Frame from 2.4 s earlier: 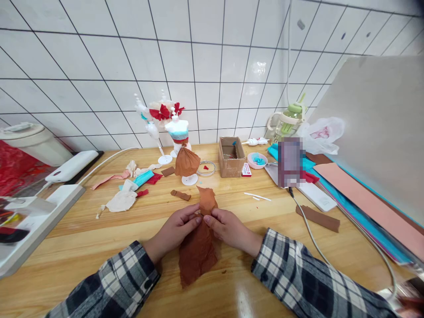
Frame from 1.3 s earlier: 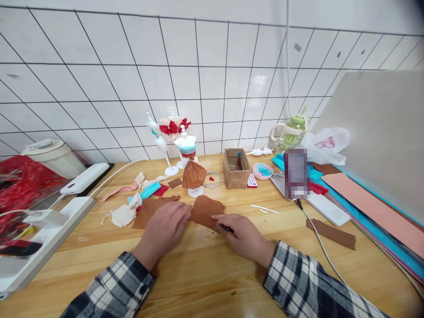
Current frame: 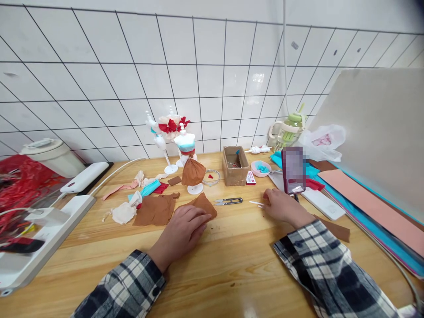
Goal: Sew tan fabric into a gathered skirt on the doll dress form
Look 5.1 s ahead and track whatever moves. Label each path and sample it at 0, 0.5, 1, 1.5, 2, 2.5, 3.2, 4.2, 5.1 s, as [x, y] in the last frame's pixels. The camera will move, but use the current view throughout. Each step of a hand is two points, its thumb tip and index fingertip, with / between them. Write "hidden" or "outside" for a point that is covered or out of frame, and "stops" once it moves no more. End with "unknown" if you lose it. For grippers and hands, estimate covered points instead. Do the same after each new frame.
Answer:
thin white tape strip: [257, 202] [257, 202] [243, 206] [224, 211] [198, 218] [202, 222] [210, 209] [221, 213] [229, 208]
left hand: [204, 226]/[212, 219] [203, 228]/[212, 224] [214, 231]/[218, 214] [212, 229]/[216, 230] [202, 218]/[203, 220] [203, 218]/[202, 220] [194, 214]/[206, 203] [211, 222]/[212, 211] [205, 220]/[204, 238]
right hand: [266, 205]/[266, 200] [263, 204]/[267, 208] [228, 221]/[228, 224] [219, 228]/[222, 232] [225, 221]/[219, 222] [255, 199]/[252, 190] [235, 205]/[235, 196] [233, 211]/[235, 216] [233, 204]/[235, 207]

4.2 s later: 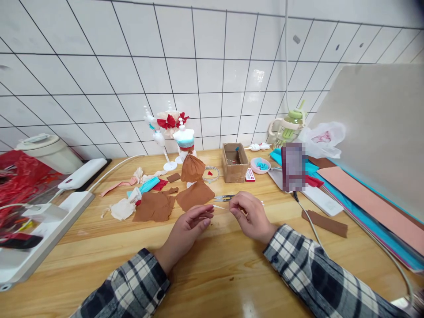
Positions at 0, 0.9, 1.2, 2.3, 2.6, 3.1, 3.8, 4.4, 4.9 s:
thin white tape strip: [220, 208] [229, 202] [227, 206] [228, 196] [226, 201] [210, 215] [207, 214] [207, 217] [211, 215]
left hand: [210, 218]/[211, 207] [205, 216]/[203, 234] [208, 220]/[209, 232] outside [214, 237]/[226, 230] [216, 227]/[221, 230] [212, 227]/[216, 229] [214, 228]/[218, 233] [212, 228]/[216, 240]
right hand: [233, 207]/[234, 212] [232, 200]/[234, 203] [229, 204]/[231, 206] [234, 195]/[235, 198] [231, 202]/[232, 204] [219, 222]/[219, 225] [218, 225]/[211, 224] [219, 227]/[213, 226] [218, 228]/[213, 227]

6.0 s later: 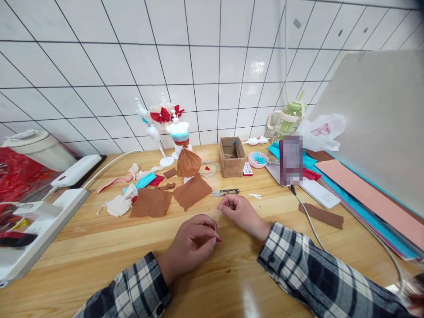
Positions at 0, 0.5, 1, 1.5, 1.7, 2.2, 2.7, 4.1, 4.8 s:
left hand: [213, 238]/[221, 243] [212, 239]/[220, 243] [214, 233]/[221, 236] [213, 230]/[221, 233] [212, 230]/[220, 232] [213, 230]/[220, 232] [213, 232]/[219, 235] [207, 215]/[212, 225] [208, 216]/[206, 236]
right hand: [220, 210]/[221, 211] [234, 186]/[234, 187] [239, 151]/[240, 153] [240, 155]/[237, 152] [241, 157]/[236, 156] [242, 160]/[236, 158] [228, 186]/[217, 179] [219, 217]/[218, 214] [221, 208]/[218, 210]

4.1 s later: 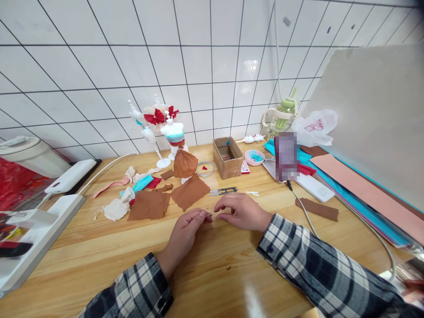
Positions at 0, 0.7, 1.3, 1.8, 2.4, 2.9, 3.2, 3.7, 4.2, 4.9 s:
brown fabric piece, squarish: [190, 192] [190, 192] [190, 192] [190, 192] [190, 192] [190, 192] [190, 192] [190, 192] [190, 192] [202, 201]
left hand: [206, 214]/[211, 224] [206, 215]/[205, 235] [235, 213]/[230, 210] [232, 212]/[228, 210] [237, 211]/[233, 206] [237, 212]/[231, 202] [236, 212]/[232, 205] [234, 212]/[231, 205] [234, 212]/[233, 208] [199, 221]/[204, 213]
right hand: [218, 215]/[216, 213] [219, 207]/[216, 209] [234, 191]/[235, 192] [237, 195]/[234, 190] [239, 202]/[233, 192] [245, 212]/[235, 191] [243, 205]/[235, 192] [246, 192]/[244, 191] [242, 193]/[236, 191] [217, 210]/[214, 207]

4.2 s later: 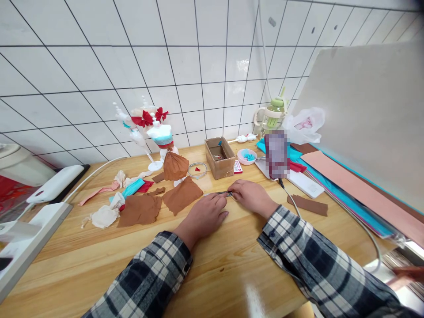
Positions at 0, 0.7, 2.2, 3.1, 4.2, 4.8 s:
brown fabric piece, squarish: [183, 195] [195, 203] [196, 206] [199, 210] [202, 214] [204, 215]
left hand: [228, 213]/[226, 209] [191, 224]/[198, 216] [192, 220]/[193, 223] [193, 220]/[195, 220] unknown
right hand: [235, 193]/[229, 192] [209, 212]/[207, 209] [213, 216]/[213, 218] [214, 215]/[214, 217] [214, 215]/[214, 216] [217, 214]/[216, 215]

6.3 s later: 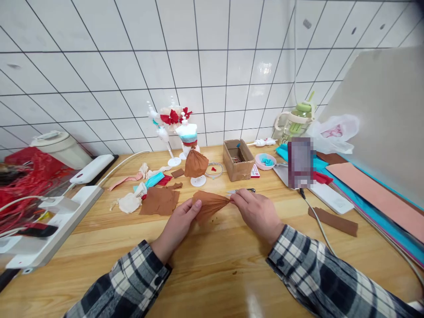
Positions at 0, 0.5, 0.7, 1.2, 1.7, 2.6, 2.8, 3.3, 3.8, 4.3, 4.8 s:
brown fabric piece, squarish: [209, 204] [209, 200] [214, 193] [218, 214] [214, 219] [214, 205] [215, 204] [216, 206] [215, 207] [216, 208] [216, 210]
left hand: [201, 200]/[207, 204] [207, 213]/[204, 192] [194, 201]/[189, 187] [216, 221]/[215, 216] [201, 209]/[207, 205] [213, 221]/[212, 219] [212, 221]/[213, 221] [210, 218]/[211, 220] stops
right hand: [237, 202]/[234, 201] [234, 201]/[233, 198] [236, 198]/[237, 198] [238, 209]/[232, 209] [233, 226]/[222, 225] [232, 212]/[233, 213] stops

